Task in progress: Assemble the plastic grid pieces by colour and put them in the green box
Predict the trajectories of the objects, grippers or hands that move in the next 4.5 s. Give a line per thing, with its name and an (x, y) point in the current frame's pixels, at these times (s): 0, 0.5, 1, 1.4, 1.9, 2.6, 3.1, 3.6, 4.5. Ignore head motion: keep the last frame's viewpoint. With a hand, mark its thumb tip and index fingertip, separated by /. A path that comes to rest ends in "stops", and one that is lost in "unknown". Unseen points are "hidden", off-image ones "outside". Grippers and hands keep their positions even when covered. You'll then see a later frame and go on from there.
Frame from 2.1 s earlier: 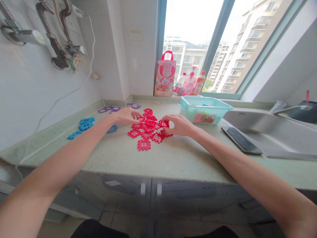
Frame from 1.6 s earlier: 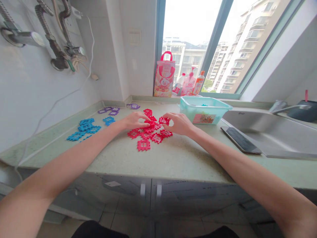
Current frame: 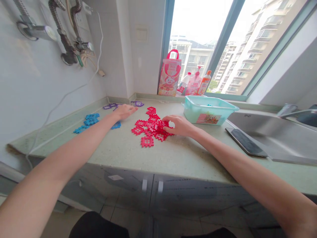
stack of red grid pieces: (163, 124) (163, 127) (160, 125) (160, 124) (202, 92) (203, 103) hidden hidden hidden
left hand: (137, 109)/(135, 111) (137, 110)/(137, 111) (138, 113)/(136, 111) (137, 112)/(134, 108) (140, 118)/(136, 120) (143, 120)/(137, 123) (143, 120)/(137, 122) (149, 125)/(139, 124) (154, 126)/(143, 124)
right hand: (164, 128)/(162, 124) (165, 131)/(162, 125) (159, 130)/(158, 125) (159, 130)/(158, 124) (199, 97)/(202, 91) (204, 102)/(207, 104) (196, 98)/(192, 90) (164, 126)/(162, 126) (170, 124)/(172, 124)

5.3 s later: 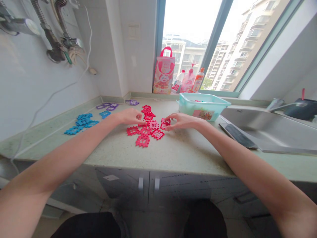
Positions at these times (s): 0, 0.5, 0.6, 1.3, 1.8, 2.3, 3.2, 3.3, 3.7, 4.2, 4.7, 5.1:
stack of red grid pieces: (165, 123) (165, 123) (165, 122) (155, 127) (155, 127) (155, 125) (158, 126) (157, 127) (158, 130) stops
right hand: (166, 130)/(165, 123) (165, 129)/(162, 117) (166, 128)/(162, 116) (156, 134)/(151, 122) (156, 135)/(151, 124) (156, 132)/(151, 122) (162, 129)/(151, 123) (162, 130)/(151, 124) (160, 136)/(153, 130) (159, 135)/(152, 127) (158, 135)/(153, 130) (160, 135)/(154, 130)

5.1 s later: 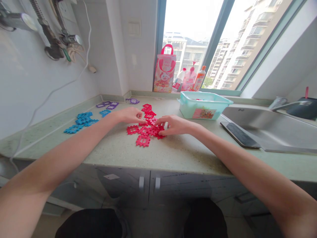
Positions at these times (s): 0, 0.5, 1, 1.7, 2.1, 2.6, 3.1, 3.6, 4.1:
stack of red grid pieces: (158, 129) (160, 131) (160, 131) (153, 134) (150, 132) (143, 143) (149, 129) (146, 128) (151, 130)
red grid piece: (133, 130) (133, 130) (133, 130) (133, 130) (133, 130) (133, 130) (133, 130) (133, 130) (139, 134)
left hand: (147, 123)/(138, 121) (146, 123)/(137, 122) (146, 123)/(137, 121) (146, 123)/(138, 122) (146, 123)/(138, 122) (146, 123)/(138, 122) (144, 123)/(138, 122) (144, 122)/(138, 122) (137, 132)/(137, 124)
right hand: (161, 133)/(155, 129) (162, 136)/(156, 130) (162, 136)/(157, 132) (153, 141)/(148, 134) (150, 139)/(144, 129) (146, 150)/(139, 143) (151, 136)/(145, 128) (147, 133)/(142, 125) (157, 136)/(147, 128)

